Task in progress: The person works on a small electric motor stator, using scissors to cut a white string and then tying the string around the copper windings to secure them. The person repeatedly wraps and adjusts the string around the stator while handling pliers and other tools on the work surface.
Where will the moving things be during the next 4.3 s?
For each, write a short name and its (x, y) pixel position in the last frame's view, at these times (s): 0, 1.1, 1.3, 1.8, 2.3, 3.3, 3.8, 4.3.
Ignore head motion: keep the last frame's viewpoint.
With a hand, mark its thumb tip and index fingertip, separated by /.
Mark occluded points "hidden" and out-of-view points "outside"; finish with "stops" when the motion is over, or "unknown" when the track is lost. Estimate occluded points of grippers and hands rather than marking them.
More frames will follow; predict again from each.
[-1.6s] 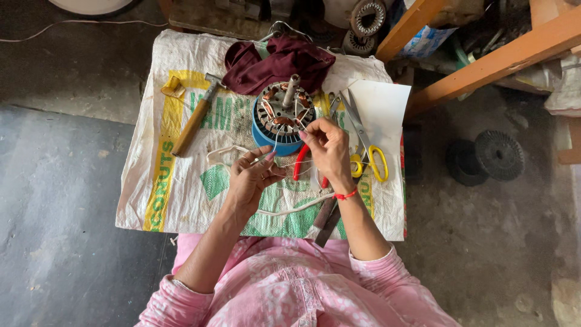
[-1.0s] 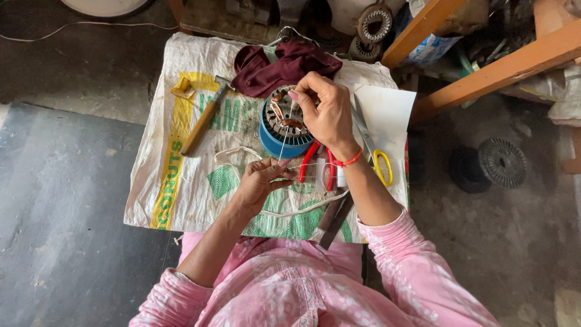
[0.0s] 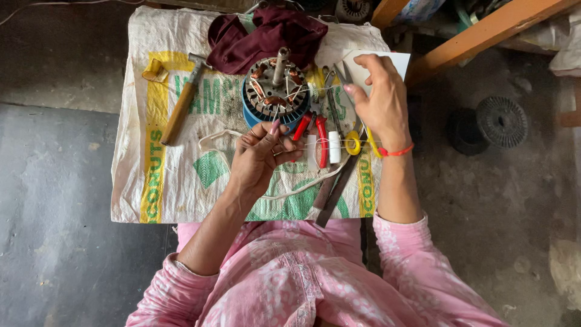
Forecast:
thin white string: (295, 94) (318, 150) (312, 148) (264, 122) (266, 121) (296, 101) (288, 101) (323, 86)
left hand: (273, 130)/(283, 132) (251, 118)/(261, 123) (258, 129)/(266, 130) (247, 141)/(253, 146) (240, 143)/(248, 149) (233, 110)/(239, 110) (238, 116)/(242, 117) (237, 114)/(239, 115)
right hand: (346, 84)/(353, 66) (411, 160)/(413, 158) (388, 183)/(385, 168) (313, 99)/(315, 81) (316, 93)/(314, 90) (360, 108)/(360, 97) (299, 103)/(306, 100) (437, 52)/(438, 62)

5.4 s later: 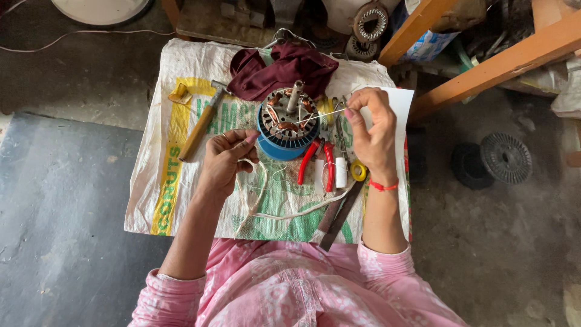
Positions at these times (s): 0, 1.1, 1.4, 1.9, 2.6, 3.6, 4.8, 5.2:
thin white string: (310, 119) (301, 123) (320, 115) (290, 129) (272, 135) (270, 117) (272, 119) (257, 135)
left hand: (253, 139)/(256, 137) (264, 130)/(266, 131) (264, 130)/(265, 132) (267, 131)/(267, 128) (253, 142)/(255, 143) (264, 123)/(264, 122) (275, 129)/(273, 126) (264, 122)/(267, 126)
right hand: (346, 108)/(353, 112) (318, 118)/(323, 119) (408, 94)/(414, 100) (311, 131)/(318, 121) (285, 105)/(290, 108) (276, 100)/(278, 97) (260, 106)/(271, 106) (221, 166)/(221, 151)

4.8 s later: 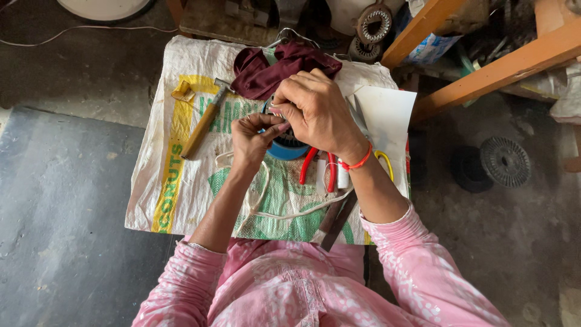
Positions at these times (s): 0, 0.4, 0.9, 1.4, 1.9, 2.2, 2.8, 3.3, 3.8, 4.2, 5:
thin white string: (282, 116) (266, 132) (286, 122) (279, 132) (279, 136) (282, 139) stops
left hand: (283, 127)/(281, 124) (272, 119)/(275, 124) (279, 120)/(276, 121) (279, 121)/(276, 119) (277, 121)/(277, 123) (277, 118)/(276, 121) (277, 119)/(277, 118) (278, 118)/(277, 118) stops
right hand: (274, 103)/(285, 104) (231, 162)/(232, 148) (294, 127)/(302, 114) (288, 118)/(294, 114) (288, 113)/(290, 110) (288, 121)/(295, 107) (285, 122)/(293, 113) (290, 120)/(294, 112) (285, 124)/(296, 114) (288, 118)/(296, 114) (290, 114)/(298, 118)

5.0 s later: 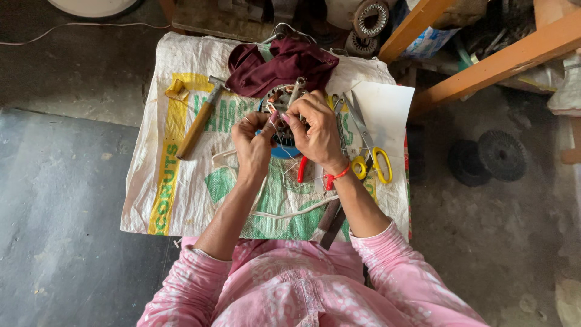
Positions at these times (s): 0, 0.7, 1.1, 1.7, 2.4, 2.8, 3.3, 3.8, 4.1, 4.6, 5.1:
thin white string: (280, 138) (275, 142) (276, 148) (283, 142) (284, 125) (279, 125) (288, 129) (290, 130) (286, 128) stops
left hand: (275, 115)/(275, 125) (270, 122)/(273, 125) (272, 119)/(272, 127) (278, 124)/(278, 129) (283, 126)/(285, 123) (281, 124)/(282, 121) (283, 123)/(284, 122) (283, 123)/(284, 123) (281, 122)/(281, 122) (282, 128)/(283, 125) (276, 126)/(282, 127)
right hand: (285, 114)/(293, 118) (286, 113)/(287, 116) (287, 111)/(294, 114) (289, 111)/(295, 114) (283, 118)/(289, 119) (281, 120)/(285, 115) (288, 128)/(288, 112) (288, 123)/(284, 106) (292, 121)/(284, 102) (289, 121)/(285, 115) (289, 120)/(286, 113)

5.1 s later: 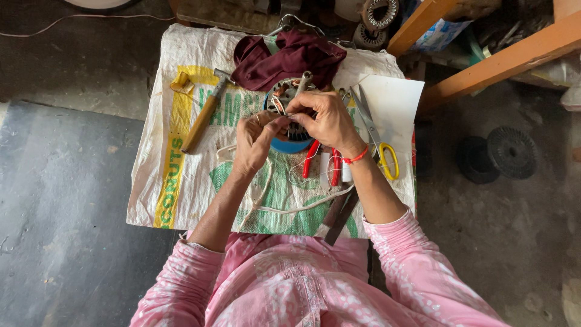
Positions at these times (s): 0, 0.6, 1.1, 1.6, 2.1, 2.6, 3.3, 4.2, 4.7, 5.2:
thin white string: (289, 125) (287, 123) (287, 124) (287, 124) (290, 123) (291, 130) (283, 131) (295, 137) stops
left hand: (280, 122)/(286, 122) (284, 127)/(279, 119) (285, 128)/(279, 112) (280, 135)/(277, 112) (275, 123)/(279, 114) (272, 123)/(284, 112) (268, 111)/(267, 121) (286, 123)/(285, 120) (291, 122)/(282, 118) (286, 120)/(287, 118)
right hand: (293, 115)/(289, 108) (294, 118)/(288, 114) (294, 124)/(286, 111) (292, 120)/(286, 115) (293, 108)/(296, 108) (288, 105)/(293, 108) (290, 104)/(293, 104) (296, 106)/(296, 104) (292, 106)/(295, 106) (293, 120)/(291, 103)

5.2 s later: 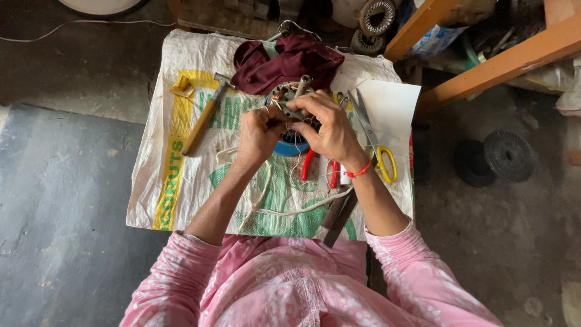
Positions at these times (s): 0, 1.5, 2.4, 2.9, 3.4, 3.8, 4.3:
white paper sheet: (389, 110) (389, 110) (390, 112) (387, 108) (435, 169) (514, 268) (514, 268)
right hand: (293, 125)/(291, 108) (298, 120)/(292, 114) (398, 108)/(425, 102) (409, 106)/(418, 109) unknown

